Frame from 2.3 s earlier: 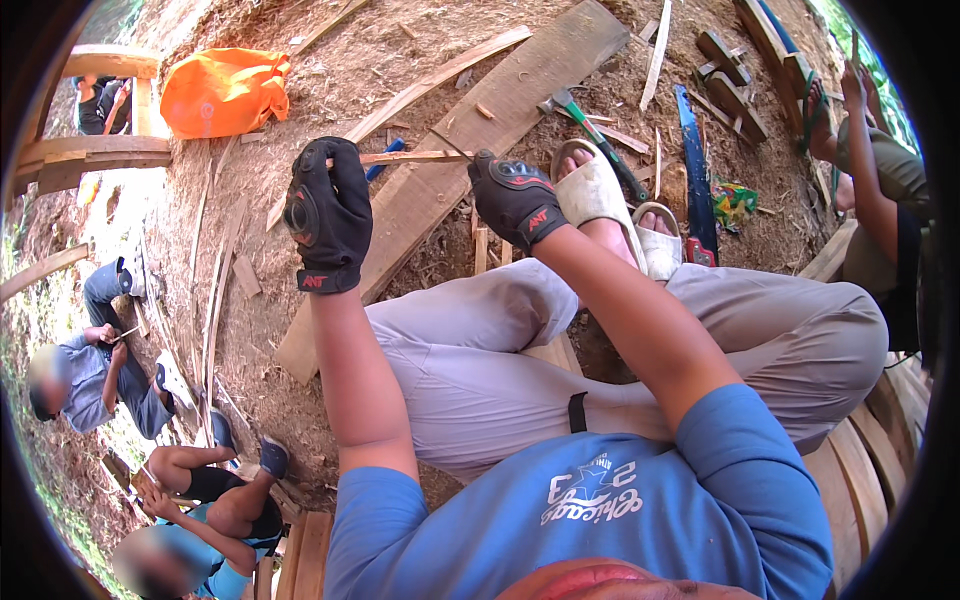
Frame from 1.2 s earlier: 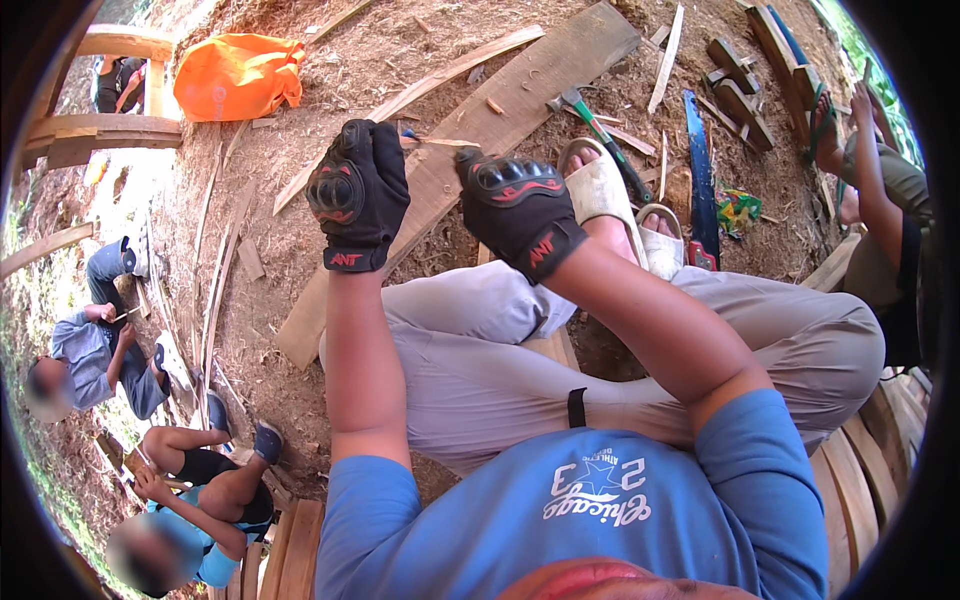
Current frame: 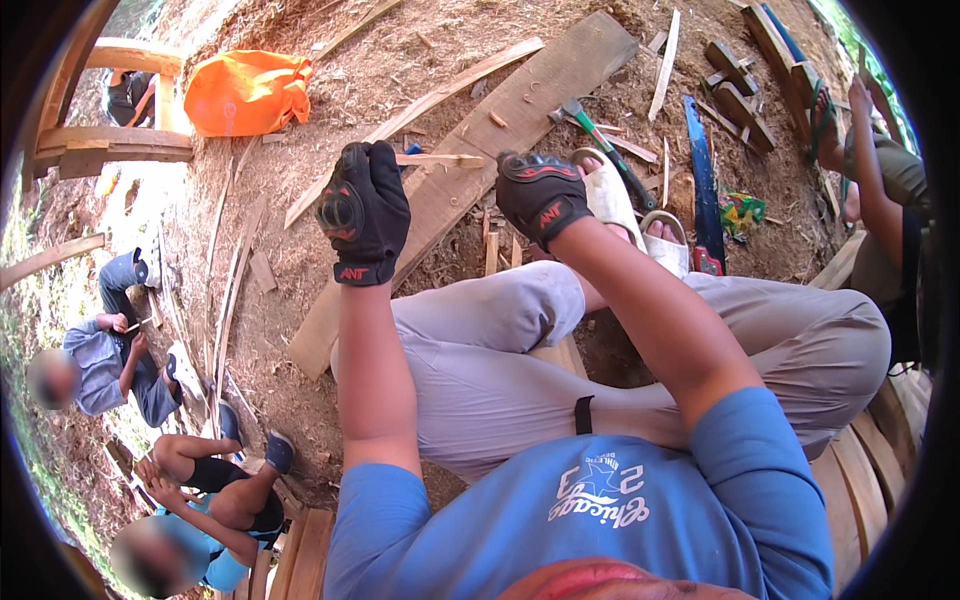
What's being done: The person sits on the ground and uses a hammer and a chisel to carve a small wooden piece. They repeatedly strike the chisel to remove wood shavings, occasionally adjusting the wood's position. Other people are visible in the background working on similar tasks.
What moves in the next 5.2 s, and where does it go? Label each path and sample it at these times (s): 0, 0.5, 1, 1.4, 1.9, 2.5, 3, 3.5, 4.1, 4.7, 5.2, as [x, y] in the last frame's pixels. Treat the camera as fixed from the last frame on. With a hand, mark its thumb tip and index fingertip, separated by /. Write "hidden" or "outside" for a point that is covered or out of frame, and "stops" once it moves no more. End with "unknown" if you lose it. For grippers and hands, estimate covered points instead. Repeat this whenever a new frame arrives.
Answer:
thin wooden stick: [426, 159] [430, 162] [432, 160] [425, 161] [408, 159] [445, 172] [454, 179] [445, 184] [447, 184] [457, 180] [437, 178]
thin-bladed carving knife: [485, 154] [440, 172] [493, 162] [455, 162] [439, 156] [461, 170] [465, 176] [469, 181] [472, 181] [507, 184] [475, 175]
left hand: [374, 150]/[368, 157] [384, 161]/[380, 166] [389, 162]/[388, 156] [386, 157]/[383, 156] [373, 160]/[366, 160] [424, 167]/[416, 163] [430, 172]/[428, 176] [427, 176]/[426, 187] [430, 178]/[428, 184] [438, 174]/[439, 179] [412, 164]/[414, 178]
right hand: [496, 178]/[501, 174] [463, 202]/[458, 191] [516, 183]/[517, 185] [484, 191]/[484, 181] [479, 175]/[479, 170] [495, 197]/[496, 193] [516, 192]/[513, 187] [498, 199]/[494, 198] [500, 196]/[502, 195] [518, 204]/[519, 203] [494, 192]/[495, 195]

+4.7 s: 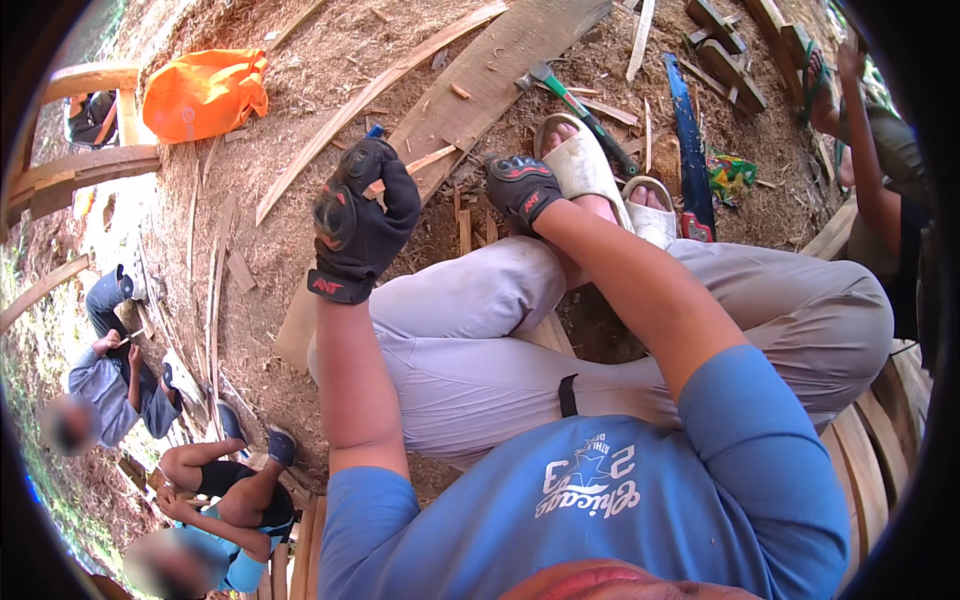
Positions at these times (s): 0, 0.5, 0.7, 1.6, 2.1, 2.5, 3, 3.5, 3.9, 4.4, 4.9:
thin wooden stick: [411, 168] [391, 167] [385, 165] [384, 162] [380, 188] [374, 189] [381, 178] [375, 174] [374, 172] [382, 170] [365, 164]
thin-bladed carving knife: [475, 159] [439, 153] [434, 155] [446, 142] [459, 159] [439, 164] [459, 138] [446, 139] [450, 133] [410, 161] [461, 140]
left hand: [389, 164]/[391, 169] [361, 157]/[367, 171] [346, 153]/[351, 166] [356, 149]/[354, 165] [330, 181]/[350, 193] [328, 192]/[346, 202] [339, 182]/[353, 193] [332, 180]/[347, 189] [332, 180]/[346, 189] [343, 179]/[346, 190] [305, 167]/[339, 193]
right hand: [488, 179]/[490, 178] [461, 169]/[463, 172] [457, 167]/[458, 166] [472, 166]/[476, 166] [484, 172]/[487, 171] [462, 172]/[463, 175] [483, 162]/[485, 161] [471, 150]/[475, 153] [476, 152]/[481, 151] [438, 177]/[442, 175] [484, 169]/[489, 169]

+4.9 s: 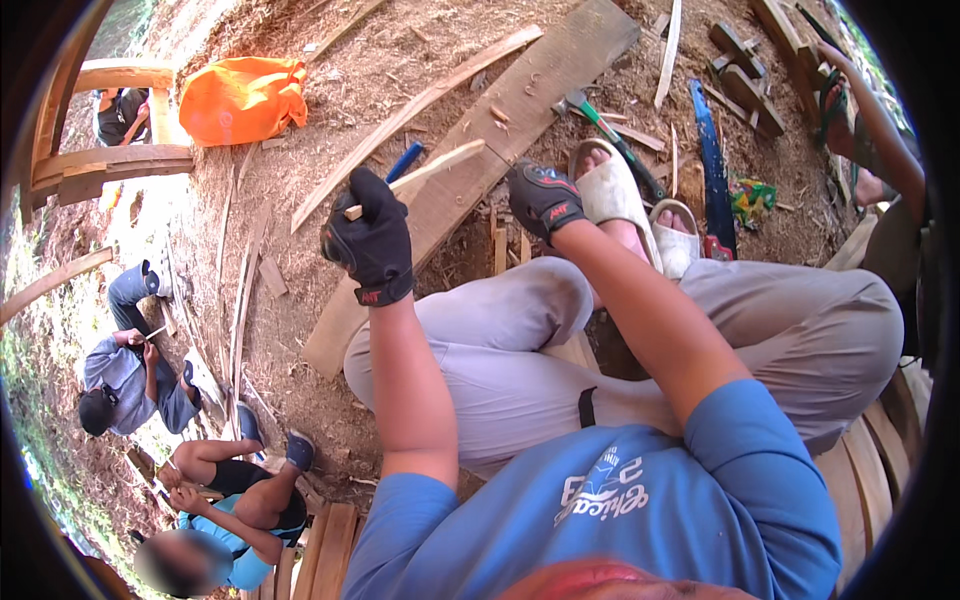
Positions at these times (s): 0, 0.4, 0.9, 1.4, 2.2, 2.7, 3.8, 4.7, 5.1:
thin wooden stick: [415, 177] [410, 189] [420, 188] [417, 193] [419, 199] [417, 218] [420, 205] [413, 207] [424, 212]
thin-bladed carving knife: [501, 159] [465, 173] [501, 184] [460, 182] [481, 182] [463, 200] [463, 191] [486, 165] [466, 188]
left hand: [357, 175]/[387, 203] [361, 175]/[381, 199] [408, 169]/[408, 196] [399, 174]/[407, 190] [411, 180]/[409, 202] [431, 194]/[421, 213] [437, 191]/[430, 186] [428, 191]/[423, 185] [439, 190]/[431, 196]
right hand: [522, 188]/[526, 189] [493, 198]/[495, 197] [523, 193]/[524, 194] [483, 195]/[486, 198] [501, 213]/[503, 210] [488, 219]/[490, 215] [484, 199]/[492, 200] [502, 187]/[508, 189] [490, 200]/[492, 200]

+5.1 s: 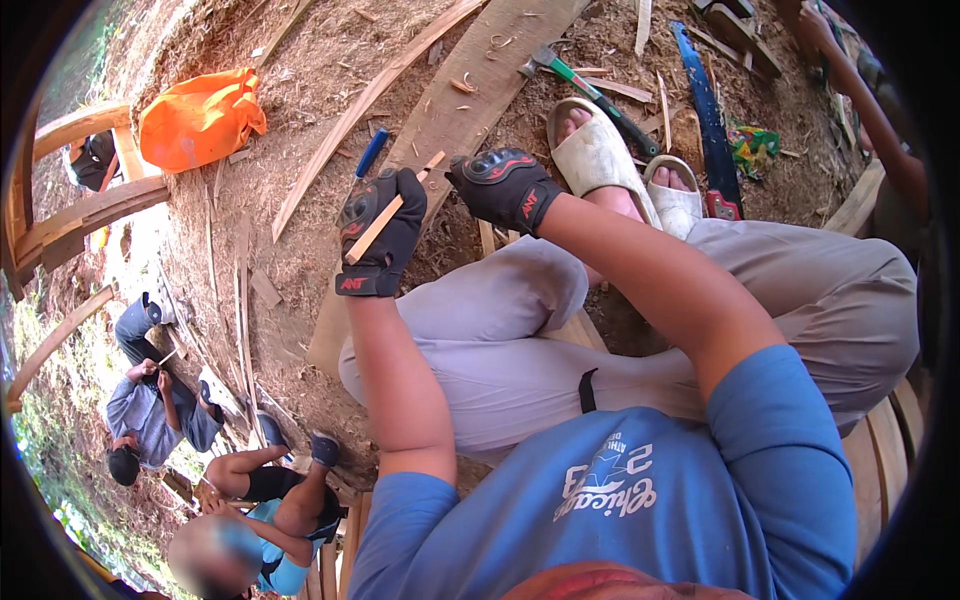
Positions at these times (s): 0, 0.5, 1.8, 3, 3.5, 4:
thin wooden stick: [394, 207] [370, 186] [391, 181] [393, 197] stops
thin-bladed carving knife: [437, 171] hidden [442, 142] [455, 132] [451, 157] [452, 151]
left hand: [405, 182]/[399, 188] [395, 173]/[384, 181] [409, 161]/[400, 170] [407, 170]/[401, 176] [407, 178]/[403, 181] [402, 177]/[400, 184]
right hand: [465, 181]/[468, 179] [464, 161]/[468, 163] [488, 150]/[486, 144] [485, 152]/[490, 152] [480, 167]/[482, 165] [486, 164]/[490, 164]

